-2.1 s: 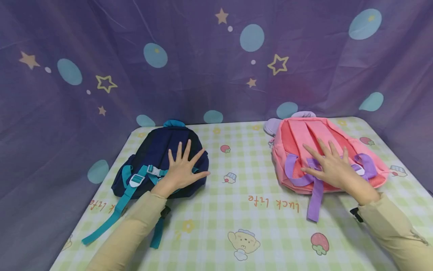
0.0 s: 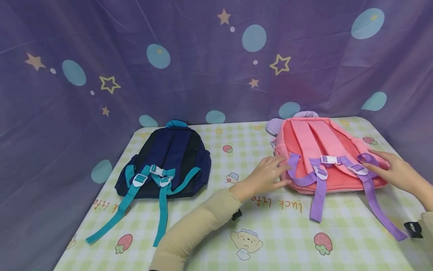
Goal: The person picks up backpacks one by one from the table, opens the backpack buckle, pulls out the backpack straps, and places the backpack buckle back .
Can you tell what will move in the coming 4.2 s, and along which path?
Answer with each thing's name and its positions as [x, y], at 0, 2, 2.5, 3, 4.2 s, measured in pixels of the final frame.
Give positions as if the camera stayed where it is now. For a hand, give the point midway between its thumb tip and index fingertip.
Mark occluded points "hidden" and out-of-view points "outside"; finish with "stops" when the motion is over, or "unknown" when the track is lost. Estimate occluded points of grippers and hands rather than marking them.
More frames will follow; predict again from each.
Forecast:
pink backpack with purple straps: [323, 154] [322, 153] [313, 154] [304, 155] [274, 157]
white plastic buckle clip: [326, 160] [325, 160] [315, 161] [307, 162] [274, 164]
left hand: [285, 175] [291, 181] [283, 181] [274, 183] [239, 186]
right hand: [362, 156] [368, 167] [359, 168] [348, 170] [313, 172]

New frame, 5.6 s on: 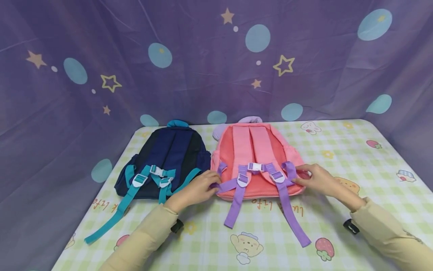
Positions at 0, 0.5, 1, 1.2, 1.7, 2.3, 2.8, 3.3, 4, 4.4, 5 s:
left hand: [215, 187] [215, 186] [224, 178] [231, 173] [243, 167] [247, 166] [248, 167] [248, 167] [248, 163] stops
right hand: [288, 175] [289, 174] [286, 164] [279, 165] [266, 166] [258, 165] [255, 167] [253, 168] [252, 165] stops

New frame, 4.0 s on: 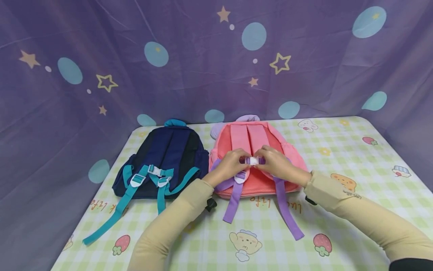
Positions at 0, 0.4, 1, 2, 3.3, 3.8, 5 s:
white plastic buckle clip: [250, 161] [250, 159] [250, 160] [247, 161] [239, 150] [238, 150] [241, 154]
left hand: [246, 161] [247, 159] [247, 160] [241, 162] [234, 152] [233, 151] [235, 155]
right hand: [250, 163] [250, 160] [251, 161] [258, 161] [257, 167] [256, 161] [241, 154]

